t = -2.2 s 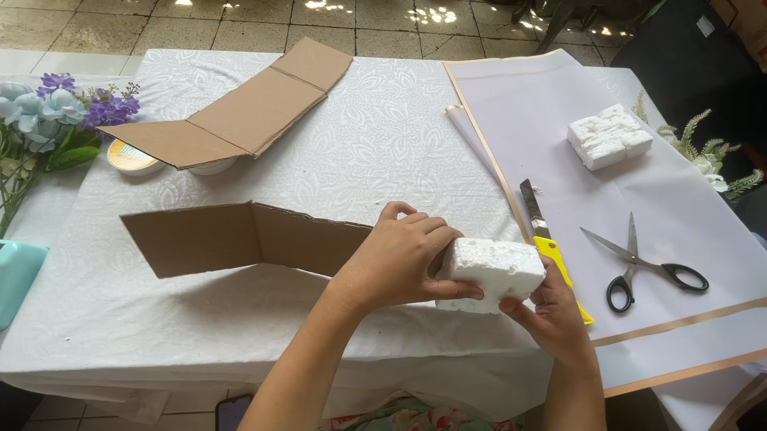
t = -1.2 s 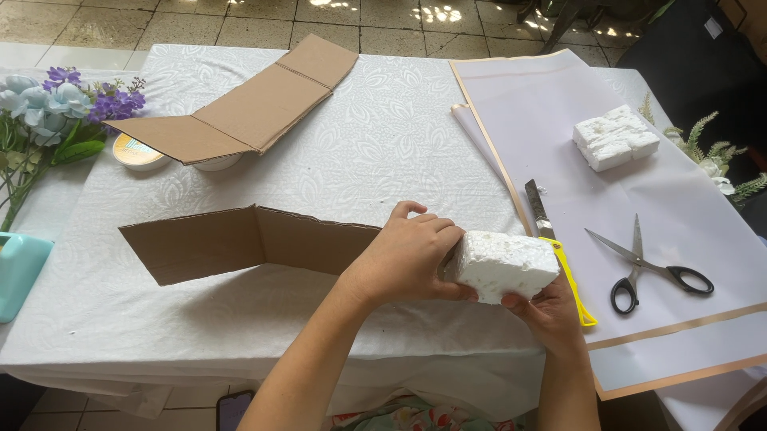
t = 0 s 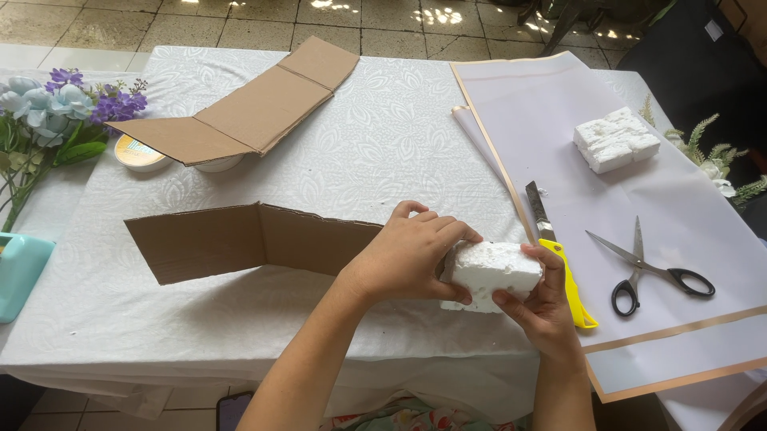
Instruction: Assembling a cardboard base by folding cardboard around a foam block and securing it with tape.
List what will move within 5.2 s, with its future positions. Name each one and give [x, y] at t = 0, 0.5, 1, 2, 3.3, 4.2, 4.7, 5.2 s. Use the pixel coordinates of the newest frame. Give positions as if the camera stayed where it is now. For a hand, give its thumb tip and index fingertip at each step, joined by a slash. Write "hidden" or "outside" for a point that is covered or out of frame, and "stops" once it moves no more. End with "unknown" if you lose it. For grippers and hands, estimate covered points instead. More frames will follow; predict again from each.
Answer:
white foam block: [494, 274] [495, 276] [481, 254] [521, 167] [491, 215] [442, 236] [449, 265] [462, 268]
long creased cardboard strip: [294, 239] [295, 241] [325, 243] [410, 285] [398, 283] [403, 287] [421, 308] [402, 309]
left hand: [470, 306]/[474, 244] [479, 296]/[475, 245] [471, 241]/[445, 208] [516, 190]/[479, 186] [455, 237]/[448, 164] [431, 289]/[428, 226] [423, 300]/[434, 262] [449, 361]/[453, 265]
right hand: [499, 297]/[528, 252] [499, 298]/[527, 257] [482, 248]/[502, 220] [536, 211]/[533, 167] [544, 220]/[520, 200] [563, 234]/[545, 206] [540, 287]/[555, 251] [481, 292]/[512, 263]

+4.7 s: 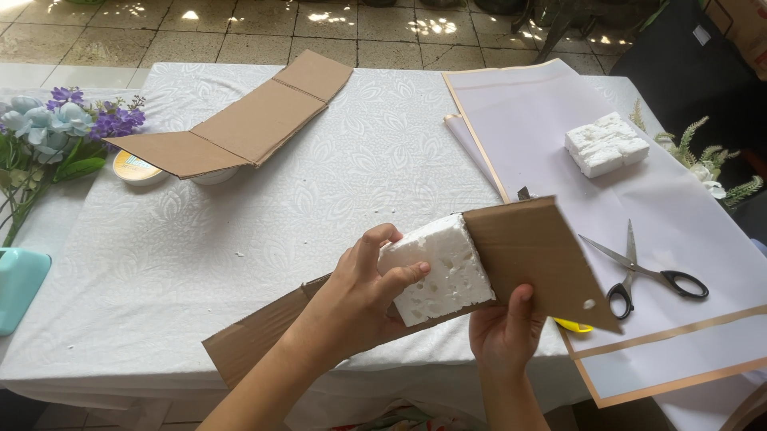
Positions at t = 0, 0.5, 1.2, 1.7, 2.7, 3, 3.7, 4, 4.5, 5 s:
white foam block: [437, 271] [450, 273] [477, 312] [454, 296] [414, 217] [410, 216] [398, 208] [404, 214] [404, 212] [389, 217]
long creased cardboard strip: [413, 314] [393, 315] [377, 362] [382, 343] [424, 286] [421, 286] [423, 290] [423, 290] [423, 292] [426, 298]
left hand: [414, 305]/[422, 268] [439, 365]/[440, 270] [479, 340]/[466, 281] [461, 307]/[441, 274] [404, 194]/[401, 184] [407, 192]/[397, 185] [414, 225]/[409, 210] [415, 236]/[411, 222] [406, 245]/[410, 220] [406, 242]/[409, 227]
right hand: [530, 290]/[545, 255] [471, 297]/[499, 267] [502, 342]/[545, 331] [479, 318]/[498, 272] [499, 266]/[520, 197] [419, 203]/[417, 160] [428, 240]/[409, 219] [385, 148]/[393, 119] [404, 179]/[406, 174] [408, 204]/[382, 198]

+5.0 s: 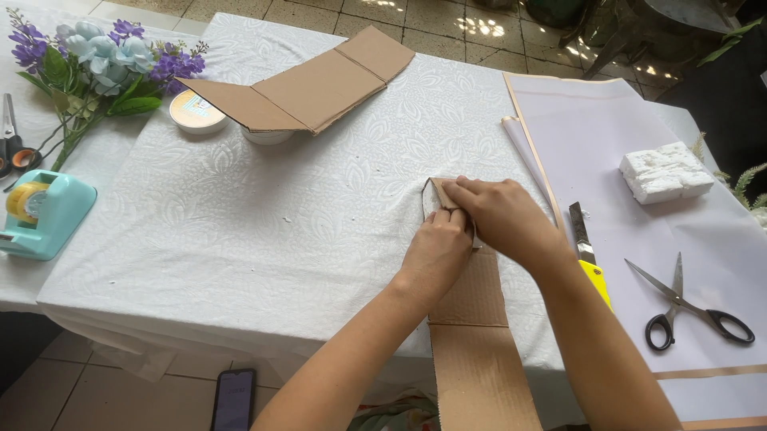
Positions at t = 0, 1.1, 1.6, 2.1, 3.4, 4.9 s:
white foam block: [441, 210] [452, 233] [451, 229] [453, 228] [432, 220] [424, 218]
left hand: [454, 238]/[459, 223] [451, 261]/[449, 171] [447, 262]/[443, 169] [439, 264]/[458, 196] [435, 253]/[432, 165] [421, 248]/[422, 196]
right hand: [471, 199]/[444, 189] [469, 241]/[449, 221] [467, 242]/[454, 226] [460, 243]/[513, 205] [446, 246]/[437, 207] [439, 236]/[437, 204]

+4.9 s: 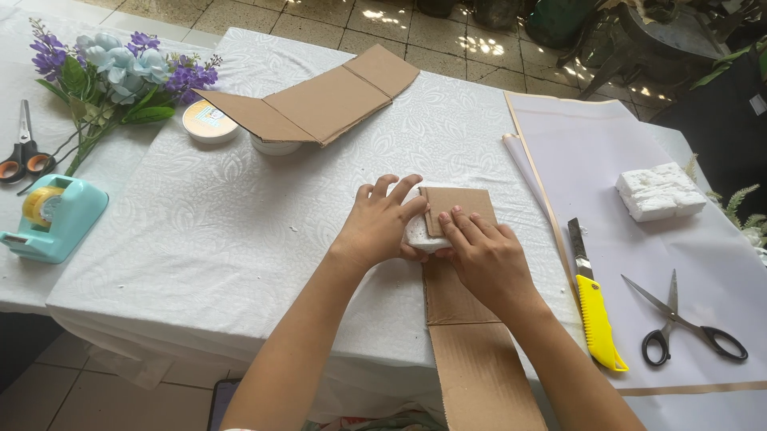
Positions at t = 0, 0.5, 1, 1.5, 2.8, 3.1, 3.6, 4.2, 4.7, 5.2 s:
white foam block: [427, 231] [418, 224] [416, 225] [411, 225] [408, 231] [407, 230] [406, 210] stops
long creased cardboard strip: [459, 302] [455, 302] [457, 301] [457, 297] [457, 295] [458, 295] [451, 280] [455, 283] [458, 296] [456, 291]
teal tape dispenser: [58, 219] [58, 219] [58, 219] [58, 219] [58, 219] [58, 219] [58, 219] [64, 212] [57, 218] [87, 178]
left hand: [422, 260]/[424, 209] [432, 259]/[421, 196] [422, 264]/[420, 183] [418, 263]/[426, 177] [439, 247]/[438, 180] [437, 248]/[437, 178] [60, 232]/[20, 211] [30, 219]/[33, 224] [24, 220]/[29, 230] [72, 184]/[79, 210]
right hand: [440, 249]/[439, 218] [440, 249]/[428, 224] [436, 254]/[428, 222] [436, 249]/[424, 219] [460, 252]/[429, 215] stops

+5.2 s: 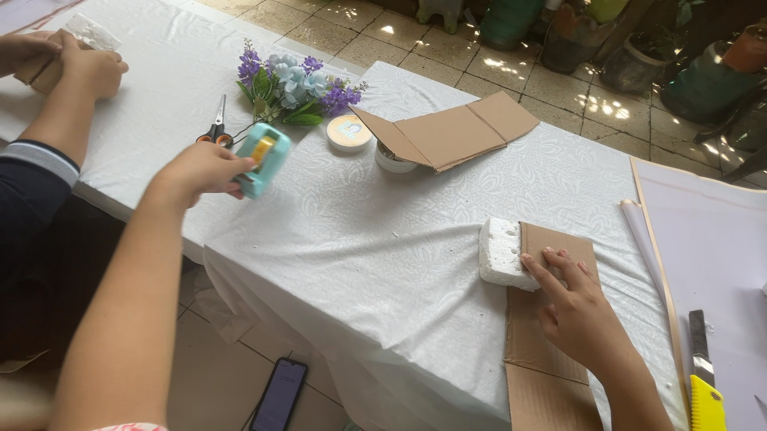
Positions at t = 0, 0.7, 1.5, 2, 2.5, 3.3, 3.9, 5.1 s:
teal tape dispenser: [260, 159] [308, 182] [308, 173] [313, 169] stops
left hand: [254, 161]/[249, 181] [289, 162]/[293, 177] [297, 171]/[299, 185] [297, 169]/[295, 176] [293, 180]/[291, 181] [286, 189]/[279, 198] [544, 290]/[555, 282] [518, 288]/[536, 255]
right hand: [551, 304]/[528, 262] [552, 305]/[528, 262] [551, 304]/[528, 262] [550, 304]/[530, 261] [549, 304]/[529, 262] [548, 308]/[528, 259] [546, 307]/[541, 270] [563, 293]/[563, 296]

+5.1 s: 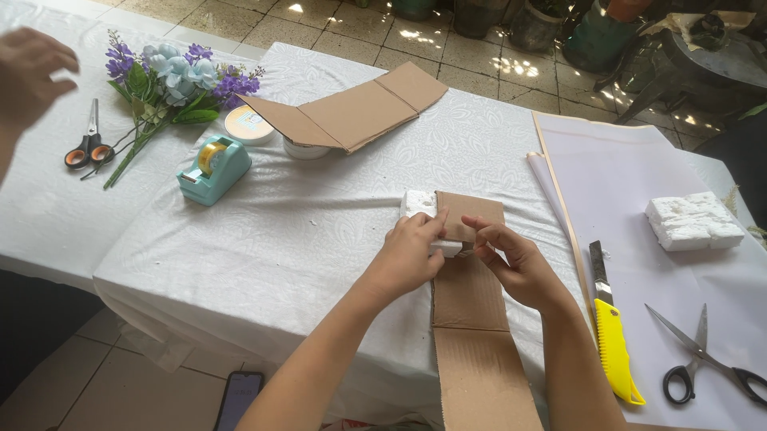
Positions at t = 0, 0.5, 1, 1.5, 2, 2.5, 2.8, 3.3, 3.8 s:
white foam block: [422, 217] [426, 221] [426, 221] [425, 221] [426, 220] [425, 219] [424, 218] [423, 213] [438, 240]
left hand: [435, 254]/[448, 219] [441, 257]/[453, 222] [438, 256]/[450, 222] [436, 255]/[454, 240] [436, 257]/[448, 249] [417, 252]/[429, 255] [422, 253]/[428, 251] [433, 251]/[444, 240] [457, 245]/[468, 191]
right hand: [474, 251]/[474, 253] [464, 255]/[469, 256] [447, 232]/[454, 237] [450, 233]/[457, 236] [450, 232]/[473, 207] [448, 228]/[465, 205] [440, 258]/[455, 201] [441, 252]/[446, 195] [488, 384]/[506, 341]

